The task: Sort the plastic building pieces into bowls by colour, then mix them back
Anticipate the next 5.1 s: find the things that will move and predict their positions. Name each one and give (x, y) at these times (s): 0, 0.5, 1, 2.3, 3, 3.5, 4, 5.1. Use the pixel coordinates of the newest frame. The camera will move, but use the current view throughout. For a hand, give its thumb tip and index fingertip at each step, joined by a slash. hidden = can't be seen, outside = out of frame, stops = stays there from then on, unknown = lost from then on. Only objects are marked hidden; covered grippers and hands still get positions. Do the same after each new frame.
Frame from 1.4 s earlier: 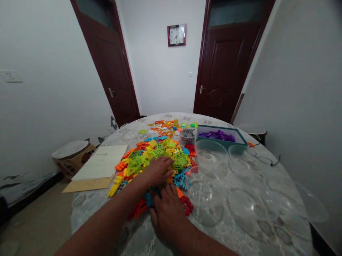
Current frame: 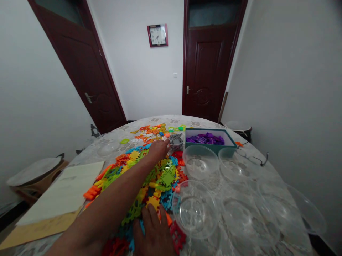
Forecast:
small clear plastic bowl: (176, 142) (174, 136) (151, 170) (154, 141) (175, 144) (174, 146) stops
left hand: (169, 147)/(169, 143) (167, 141)/(165, 141) (138, 174)/(139, 181) (145, 144)/(146, 144) (168, 144)/(169, 143) (140, 162)/(139, 151) (146, 171)/(138, 156) (143, 205)/(149, 200)
right hand: (131, 239)/(135, 222) (131, 243)/(134, 221) (133, 249)/(130, 231) (138, 244)/(132, 233) (136, 243)/(132, 234) (138, 247)/(132, 235) (141, 242)/(133, 234) (144, 236)/(137, 228)

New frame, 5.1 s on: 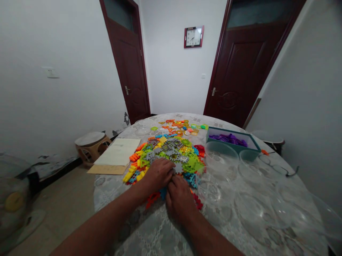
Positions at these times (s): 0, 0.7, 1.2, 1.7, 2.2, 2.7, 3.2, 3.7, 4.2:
green cardboard box: (231, 142) (231, 142) (231, 142) (231, 142) (225, 139) (226, 139) (230, 138) (239, 126) (191, 144)
pile of colourful plastic building pieces: (167, 161) (169, 164) (166, 163) (161, 165) stops
left hand: (171, 172)/(175, 170) (163, 153)/(164, 150) (171, 148)/(170, 143) (200, 191)/(206, 192) (198, 200)/(205, 203) (197, 200)/(202, 205) (198, 201)/(201, 206) (197, 200)/(202, 203) (175, 169)/(180, 166)
right hand: (169, 192)/(165, 186) (171, 190)/(167, 180) (166, 193)/(163, 184) (212, 167)/(203, 155) (241, 142)/(239, 142) (237, 147)/(237, 146) (238, 142)/(239, 141) (245, 131)/(249, 131) (201, 145)/(206, 141)

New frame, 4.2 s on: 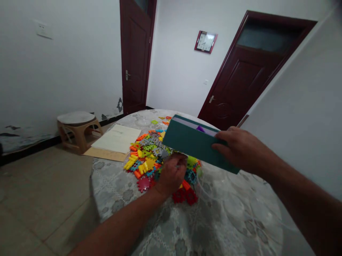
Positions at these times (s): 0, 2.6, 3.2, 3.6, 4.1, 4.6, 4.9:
green cardboard box: (200, 144) (199, 124) (246, 111) (234, 134) (225, 145) stops
left hand: (184, 163)/(188, 162) (148, 179)/(155, 161) (181, 225)/(196, 206) (187, 211)/(190, 202) (188, 208)/(188, 203) (187, 207)/(189, 202) (185, 203)/(188, 197)
right hand: (213, 145)/(216, 143) (207, 123)/(201, 126) (252, 119)/(252, 116) (236, 142)/(234, 139) (229, 151)/(227, 150) (229, 152)/(227, 150) (224, 146)/(222, 143)

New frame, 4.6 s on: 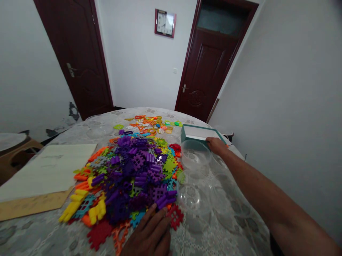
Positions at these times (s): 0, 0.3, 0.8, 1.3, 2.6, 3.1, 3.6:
pile of colourful plastic building pieces: (131, 179) (131, 179) (135, 177) (136, 172) (141, 177) (140, 180) (140, 182)
left hand: (171, 240)/(173, 231) (168, 237)/(171, 226) (146, 209)/(151, 204) (135, 189)/(142, 177) (126, 138)/(132, 135) unknown
right hand: (209, 143)/(207, 142) (203, 142)/(200, 138) (149, 254)/(143, 243) (146, 221)/(142, 201) (151, 215)/(139, 206) unknown

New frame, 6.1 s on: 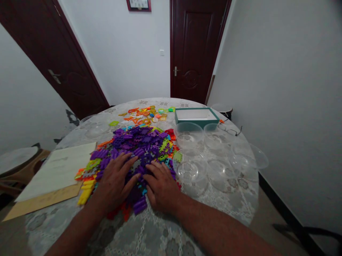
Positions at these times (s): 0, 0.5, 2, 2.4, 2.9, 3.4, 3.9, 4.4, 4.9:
left hand: (137, 174)/(139, 159) (134, 199)/(137, 180) (120, 227)/(122, 208) (121, 228)/(122, 208) (120, 228)/(121, 210) (120, 226)/(121, 209) (121, 224)/(122, 205) (135, 205)/(140, 183) (147, 200)/(149, 184)
right hand: (148, 189)/(142, 177) (148, 199)/(137, 195) (146, 210)/(134, 213) (147, 209)/(134, 214) (145, 211)/(133, 216) (142, 214)/(133, 217) (140, 215)/(135, 214) (135, 222)/(133, 220) (177, 186)/(172, 173)

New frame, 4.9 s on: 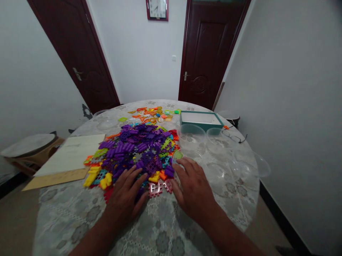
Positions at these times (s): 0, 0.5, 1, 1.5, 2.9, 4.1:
clear plastic bowl: (188, 171) (196, 157) (191, 163) stops
left hand: (145, 191)/(149, 176) (146, 190)/(149, 176) (139, 180)/(140, 166) (139, 177)/(140, 163) (133, 191)/(126, 171) (127, 177)/(128, 164)
right hand: (174, 180)/(171, 167) (188, 173)/(182, 170) (164, 185)/(159, 173) (151, 189)/(144, 172) (140, 198)/(134, 197) (151, 187)/(142, 184)

